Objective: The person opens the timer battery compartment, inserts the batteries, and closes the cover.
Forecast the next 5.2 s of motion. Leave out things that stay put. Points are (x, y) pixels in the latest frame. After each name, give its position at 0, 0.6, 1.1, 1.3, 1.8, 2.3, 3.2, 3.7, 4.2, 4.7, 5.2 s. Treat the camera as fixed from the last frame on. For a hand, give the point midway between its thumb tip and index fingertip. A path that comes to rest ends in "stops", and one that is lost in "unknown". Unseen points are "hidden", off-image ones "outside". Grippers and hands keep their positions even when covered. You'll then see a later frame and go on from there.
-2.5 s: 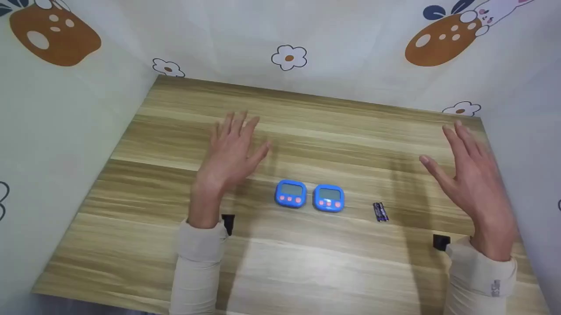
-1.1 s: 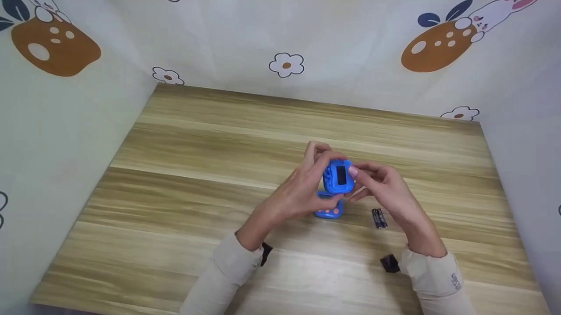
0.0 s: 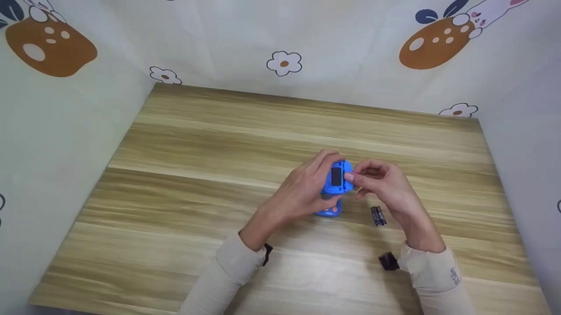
blue battery cover: (349, 177) (361, 188) (364, 193) stops
black AAA battery: (375, 216) (375, 216) (375, 216) (375, 216) (375, 216) (375, 216) (375, 213) (372, 207) (364, 194) (355, 187) (351, 185)
right hand: (347, 177) (358, 185) (361, 192) (361, 192) (371, 194) (370, 220) (373, 218) (370, 212) (361, 199) (354, 192) (350, 192)

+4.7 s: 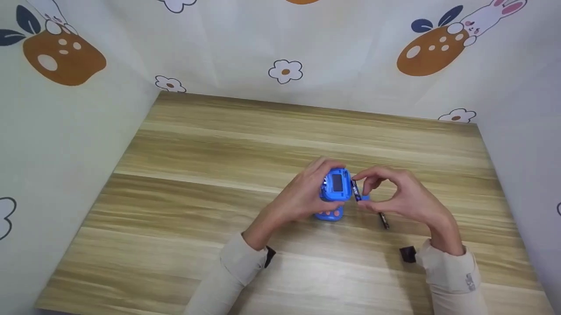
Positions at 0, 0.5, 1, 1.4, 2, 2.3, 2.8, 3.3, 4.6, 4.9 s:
blue battery cover: (365, 198) (365, 198) (365, 198) (365, 198) (365, 198) (365, 198) (365, 198) (365, 198) (368, 183) (364, 189)
black AAA battery: (356, 190) (352, 188) (351, 184) (352, 181) (351, 178) (351, 177) (352, 174) (352, 175) (352, 182) (357, 187)
right hand: (355, 195) (351, 195) (349, 187) (351, 185) (351, 182) (349, 179) (363, 177) (363, 194) (365, 188) (362, 195)

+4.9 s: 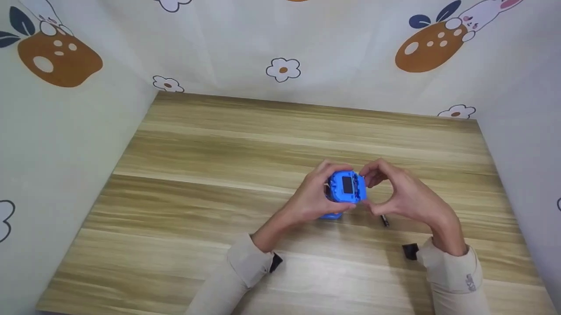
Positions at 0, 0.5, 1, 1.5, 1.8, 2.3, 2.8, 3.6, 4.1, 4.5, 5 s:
blue digital timer: (345, 186) (346, 187) (346, 186) (347, 186) (346, 185) (347, 186) (345, 180) (346, 181) (349, 184) (345, 180) (346, 200)
right hand: (361, 193) (358, 192) (360, 189) (362, 189) (362, 189) (360, 188) (362, 182) (361, 178) (364, 181) (360, 186) (345, 209)

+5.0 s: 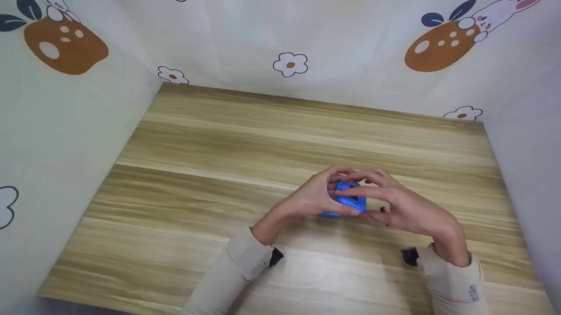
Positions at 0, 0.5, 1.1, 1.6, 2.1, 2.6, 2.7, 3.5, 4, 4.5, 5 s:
blue digital timer: (351, 198) (353, 205) (357, 183) (359, 181) (343, 178) (294, 185) (287, 187) (276, 193) stops
left hand: (353, 194) (355, 202) (350, 186) (349, 185) (334, 182) (287, 188) (281, 191) (269, 197) (284, 190) (318, 203) (322, 206)
right hand: (349, 207) (347, 215) (364, 189) (364, 187) (348, 184) (298, 190) (292, 192) (280, 198) (305, 192) (333, 207) (334, 209)

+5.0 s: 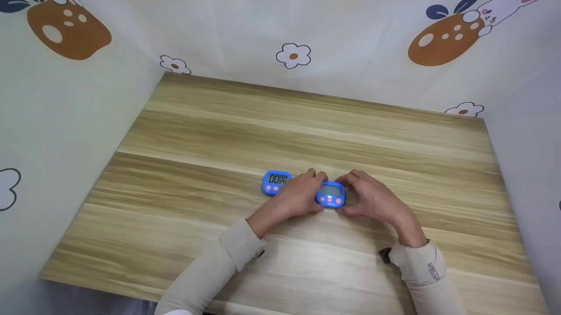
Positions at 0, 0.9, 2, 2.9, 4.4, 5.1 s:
blue digital timer: (330, 194) (346, 181) (358, 161) (357, 165) (352, 165) (348, 161)
left hand: (322, 197) (337, 184) (353, 171) (348, 171) (351, 173) (347, 168)
right hand: (334, 200) (350, 186) (357, 164) (358, 174) (362, 167) (370, 173)

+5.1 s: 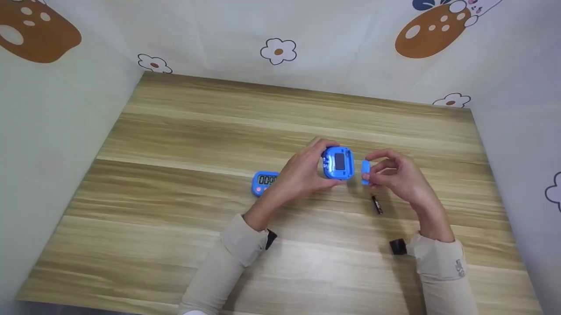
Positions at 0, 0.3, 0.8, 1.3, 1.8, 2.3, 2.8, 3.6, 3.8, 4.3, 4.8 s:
blue digital timer: (338, 164) (340, 165) (341, 166) (341, 166) (342, 170) (342, 170) (345, 173) stops
blue battery cover: (366, 172) (359, 186) (361, 190) stops
black AAA battery: (377, 205) (377, 205) (377, 205) (380, 205) (381, 205) (376, 189) (369, 173) (361, 173) stops
left hand: (338, 167) (338, 168) (339, 169) (341, 170) (341, 173) (341, 174) (345, 175) stops
right hand: (361, 170) (356, 186) (369, 186) (375, 208) (377, 209) (375, 195) (367, 179) (357, 178) (357, 177) stops

